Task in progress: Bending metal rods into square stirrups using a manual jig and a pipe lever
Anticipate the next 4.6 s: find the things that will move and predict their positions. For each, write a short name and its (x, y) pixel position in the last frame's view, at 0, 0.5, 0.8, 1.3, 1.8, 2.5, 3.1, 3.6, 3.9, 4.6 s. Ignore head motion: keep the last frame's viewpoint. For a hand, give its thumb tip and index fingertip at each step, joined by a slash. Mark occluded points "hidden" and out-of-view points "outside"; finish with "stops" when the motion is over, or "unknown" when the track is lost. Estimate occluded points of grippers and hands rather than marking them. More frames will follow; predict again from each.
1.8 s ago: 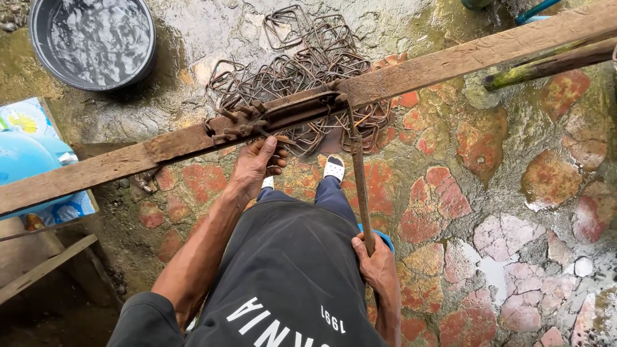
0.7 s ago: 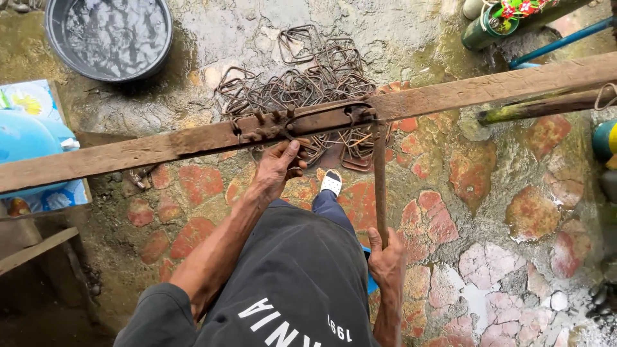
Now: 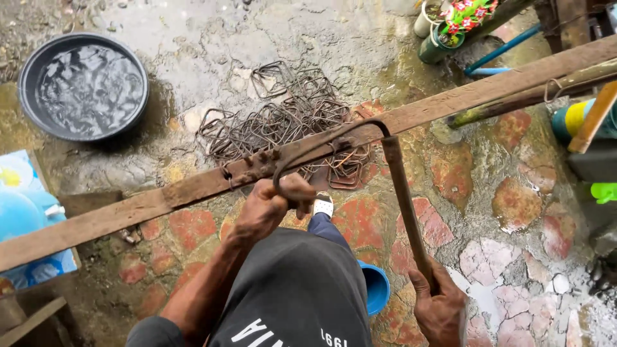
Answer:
rusty metal pipe lever: (409, 217) (364, 267) (369, 267) (360, 268) (350, 270) (439, 270) (499, 114) (485, 84) (479, 91) (457, 96)
bent steel rebar rod: (313, 147) (250, 196) (247, 201) (229, 205) (217, 202) (206, 182) (297, 161) (292, 161) (289, 163) (284, 163)
left hand: (282, 200)/(314, 194) (213, 182)/(251, 160) (225, 201)/(250, 182) (221, 212)/(241, 195) (205, 206)/(227, 199) (162, 186)/(181, 194) (276, 198)/(288, 189) (279, 192)/(290, 187) (281, 190)/(290, 186) (282, 204)/(295, 196)
right hand: (410, 273)/(423, 257) (371, 281)/(367, 265) (369, 276)/(367, 261) (356, 277)/(354, 262) (343, 278)/(342, 262) (417, 273)/(420, 265) (534, 115)/(539, 109) (490, 89)/(497, 75) (460, 102)/(462, 92) (442, 109)/(455, 85)

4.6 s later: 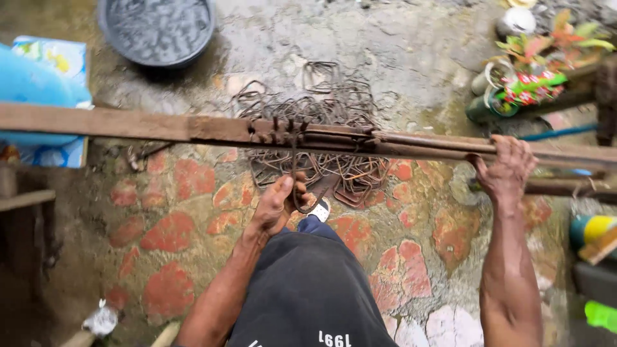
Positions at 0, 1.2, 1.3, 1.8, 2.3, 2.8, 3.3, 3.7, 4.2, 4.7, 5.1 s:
left hand: (290, 178)/(305, 177) (296, 180)/(308, 180) (296, 180)/(308, 179) (294, 177)/(306, 177) (294, 175)/(305, 175) (295, 173)/(308, 175) (299, 173)/(308, 175) (298, 173)/(309, 175) (296, 172)/(308, 175) (297, 178)/(308, 178) (304, 201)/(310, 195)
right hand: (472, 155)/(494, 138) (509, 161)/(530, 140) (540, 164)/(549, 144) (565, 156)/(568, 149) (581, 161)/(570, 149) (571, 165)/(565, 159) (574, 164)/(566, 161) (560, 169)/(572, 165) (543, 163)/(555, 163) (547, 161)/(557, 156) (548, 159)/(566, 162)

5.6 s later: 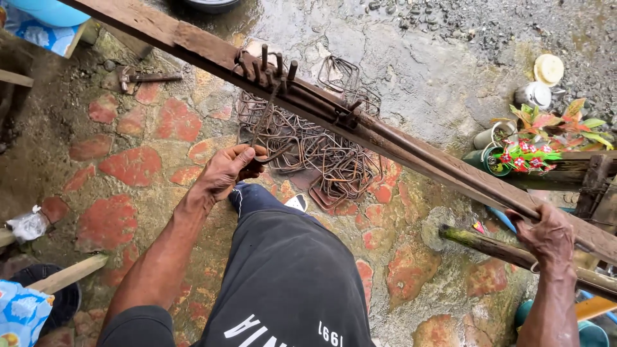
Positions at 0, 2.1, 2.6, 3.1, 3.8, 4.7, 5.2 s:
rusty metal pipe lever: (477, 182) hidden hidden (479, 167) (471, 172) (447, 174) (442, 193)
left hand: (255, 152)/(265, 154) (251, 151)/(258, 150) (258, 151)/(265, 150) (256, 157)/(264, 159) (254, 157)/(263, 156) (246, 154)/(252, 155) (250, 150)/(252, 150)

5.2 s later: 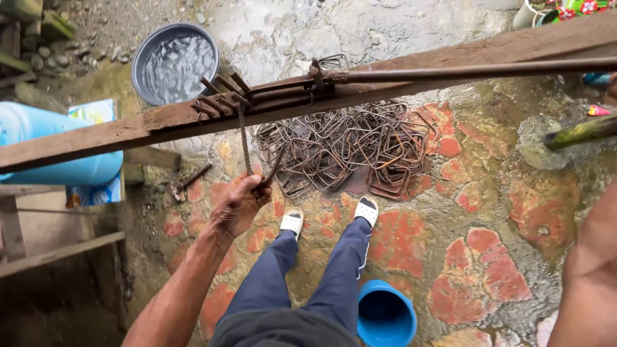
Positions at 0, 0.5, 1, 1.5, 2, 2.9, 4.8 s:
rusty metal pipe lever: (499, 95) (508, 119) (453, 233) (375, 272) (380, 260) (353, 247) hidden
bent steel rebar rod: (256, 111) (274, 103) (304, 107) (298, 118) (292, 128) (280, 117) (295, 129)
left hand: (259, 178)/(262, 177) (258, 177)/(262, 173) (253, 184)/(254, 184) (256, 184)/(265, 185) (264, 186)/(272, 184) (265, 183)/(272, 180) (254, 175)/(272, 179)

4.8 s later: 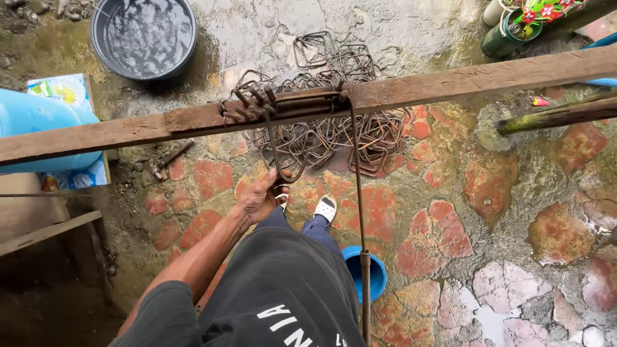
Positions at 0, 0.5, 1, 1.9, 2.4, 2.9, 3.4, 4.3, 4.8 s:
rusty metal pipe lever: hidden hidden (369, 277) (379, 243) (374, 240) (364, 230) (358, 263) (356, 251) (351, 232)
bent steel rebar rod: (304, 125) (305, 126) (305, 126) (305, 130) (298, 120) (306, 125) (289, 115) (289, 115) (282, 109)
left hand: (274, 170)/(288, 172) (239, 204)/(251, 209) (247, 174)/(264, 178) (258, 138)/(262, 166) (254, 134)/(256, 160) (250, 143)/(269, 155) (227, 208)/(240, 216) (236, 163)/(247, 168) (264, 147)/(273, 160)

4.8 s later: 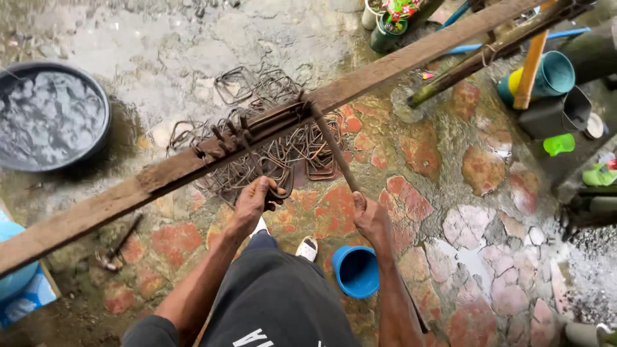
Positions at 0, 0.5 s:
rusty metal pipe lever: (370, 220) (365, 238)
right hand: (355, 193)/(356, 215) (350, 205)/(348, 220)

